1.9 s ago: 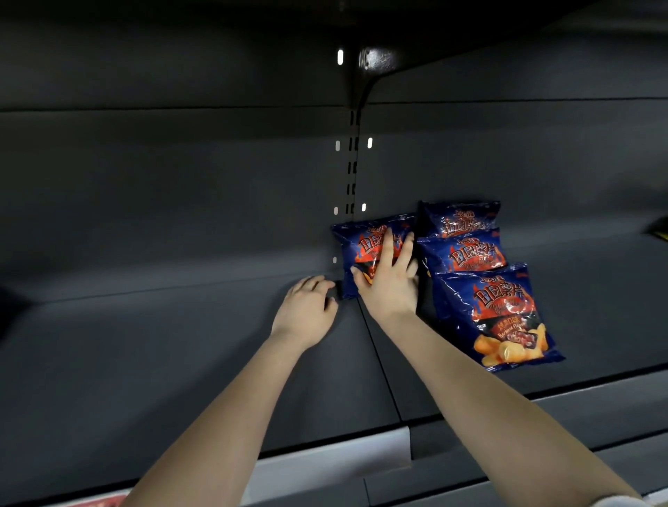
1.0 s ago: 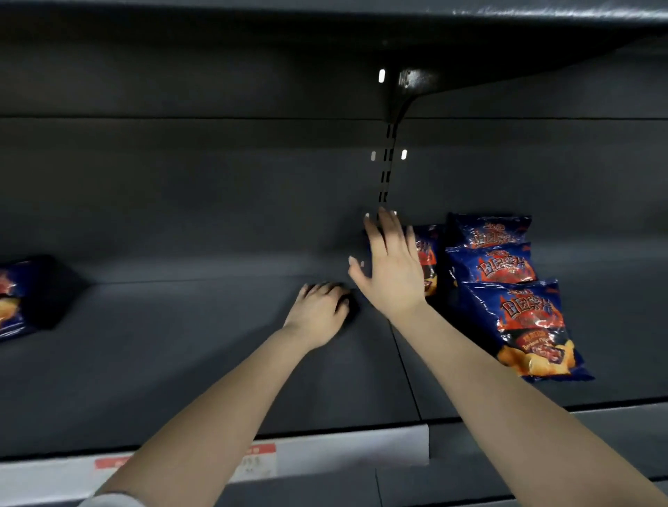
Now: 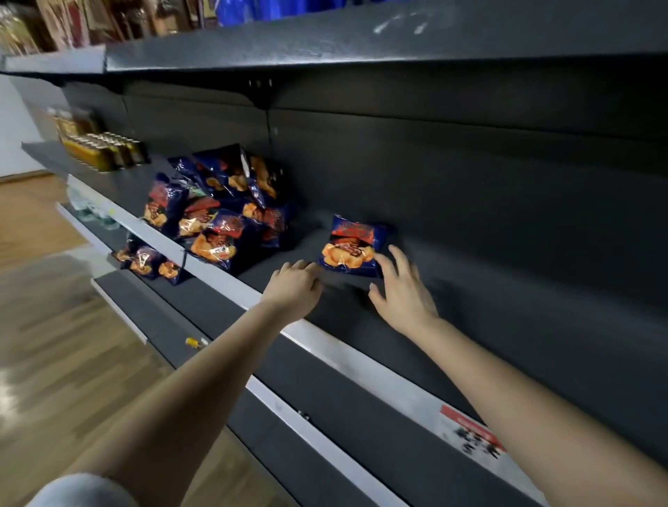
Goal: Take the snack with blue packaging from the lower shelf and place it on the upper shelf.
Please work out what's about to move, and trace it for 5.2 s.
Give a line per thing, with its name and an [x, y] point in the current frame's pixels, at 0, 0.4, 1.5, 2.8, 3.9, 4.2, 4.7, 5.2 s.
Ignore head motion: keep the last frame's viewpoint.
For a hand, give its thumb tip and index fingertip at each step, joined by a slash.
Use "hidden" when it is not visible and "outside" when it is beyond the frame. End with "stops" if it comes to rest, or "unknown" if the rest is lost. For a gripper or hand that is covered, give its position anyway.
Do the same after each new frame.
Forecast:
blue snack bag: [353, 247] [352, 242] [361, 250] outside outside outside outside outside
left hand: [315, 277]/[319, 272] [302, 262]/[308, 254] [301, 258]/[306, 252] outside outside outside outside [540, 344]/[531, 328]
right hand: [373, 283]/[379, 251] [327, 245]/[354, 220] [327, 250]/[348, 225] outside outside outside outside [572, 327]/[607, 285]

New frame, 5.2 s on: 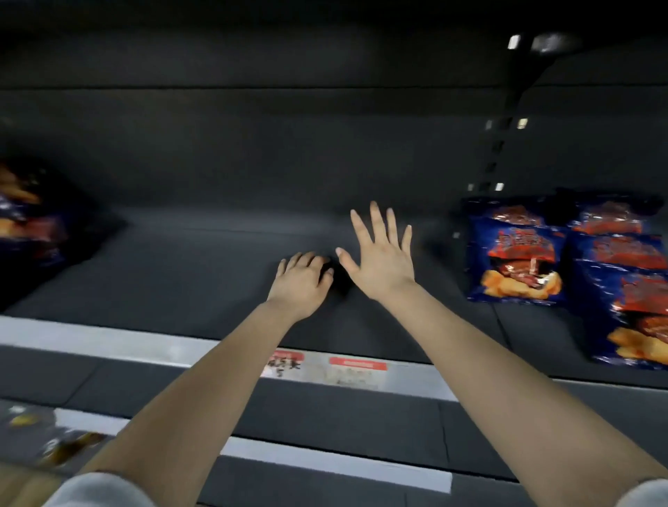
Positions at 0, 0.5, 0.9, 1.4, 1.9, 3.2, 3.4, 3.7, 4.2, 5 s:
blue snack bag: outside outside outside outside outside [295, 225] [365, 238] [456, 262] [509, 286] [529, 301]
left hand: [329, 269]/[326, 259] [104, 286]/[108, 282] outside outside outside [237, 250]/[249, 246] [303, 258]/[315, 255] [378, 274]/[388, 271] [432, 285]/[450, 278] [444, 286]/[453, 283]
right hand: [340, 247]/[356, 208] [125, 266]/[135, 224] outside outside outside [262, 246]/[278, 220] [328, 262]/[347, 237] [409, 288]/[431, 266] [472, 315]/[483, 283] [481, 304]/[500, 251]

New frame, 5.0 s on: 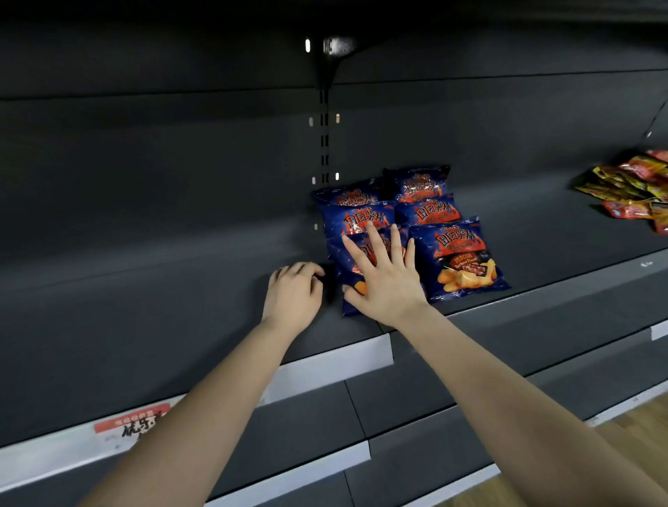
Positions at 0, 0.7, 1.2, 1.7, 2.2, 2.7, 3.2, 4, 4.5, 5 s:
blue snack bag: outside outside outside outside outside outside outside outside outside [105, 268]
left hand: [310, 277]/[319, 271] [309, 279]/[316, 272] [143, 306]/[157, 294] outside outside outside outside outside outside [77, 276]/[55, 234]
right hand: [344, 284]/[347, 232] [336, 272]/[346, 228] [175, 286]/[178, 257] outside outside outside outside outside outside [111, 326]/[118, 240]

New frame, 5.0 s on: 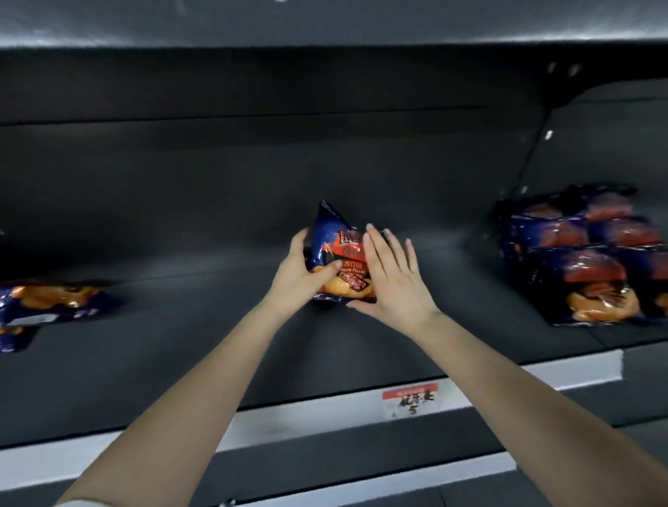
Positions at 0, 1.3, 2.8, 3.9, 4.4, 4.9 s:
blue snack bag: [342, 259] [463, 252] [468, 240] hidden hidden hidden
blue snack bag: [52, 301] [52, 301] [52, 301] [52, 301] [42, 304] [82, 314]
left hand: [342, 265]/[313, 227] [421, 282]/[408, 272] [414, 274]/[401, 259] [77, 347]/[79, 336] outside outside/[3, 357]
right hand: [349, 310]/[367, 237] [452, 245]/[481, 208] [439, 243]/[473, 206] [104, 300]/[105, 260] [16, 332]/[5, 283] [73, 340]/[30, 296]

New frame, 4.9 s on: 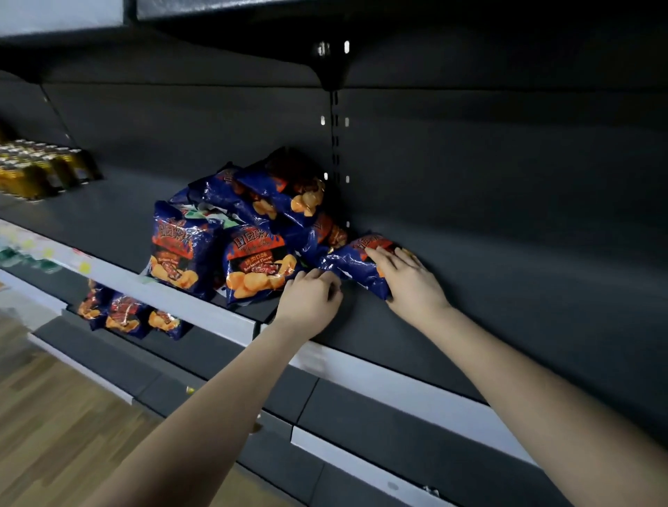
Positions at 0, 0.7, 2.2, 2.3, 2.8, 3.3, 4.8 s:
blue snack bag: [367, 263] outside outside outside outside outside outside
left hand: [335, 286]/[337, 281] [583, 319]/[591, 316] outside outside outside outside outside
right hand: [384, 287]/[369, 239] outside outside outside outside outside outside

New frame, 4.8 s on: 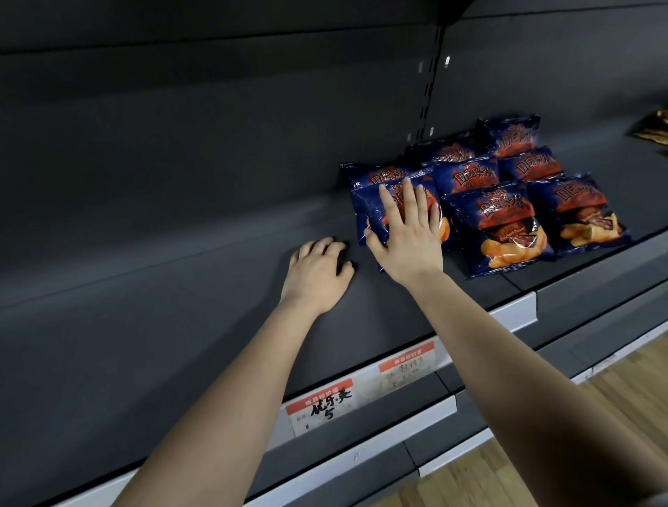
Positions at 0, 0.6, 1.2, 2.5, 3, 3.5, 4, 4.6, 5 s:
left hand: [348, 258]/[343, 239] [348, 258]/[343, 240] [348, 257]/[343, 239] [122, 316]/[132, 300] outside outside outside outside outside
right hand: [370, 228]/[385, 184] [369, 236]/[385, 185] [370, 235]/[384, 187] [156, 266]/[158, 266] outside outside outside outside outside

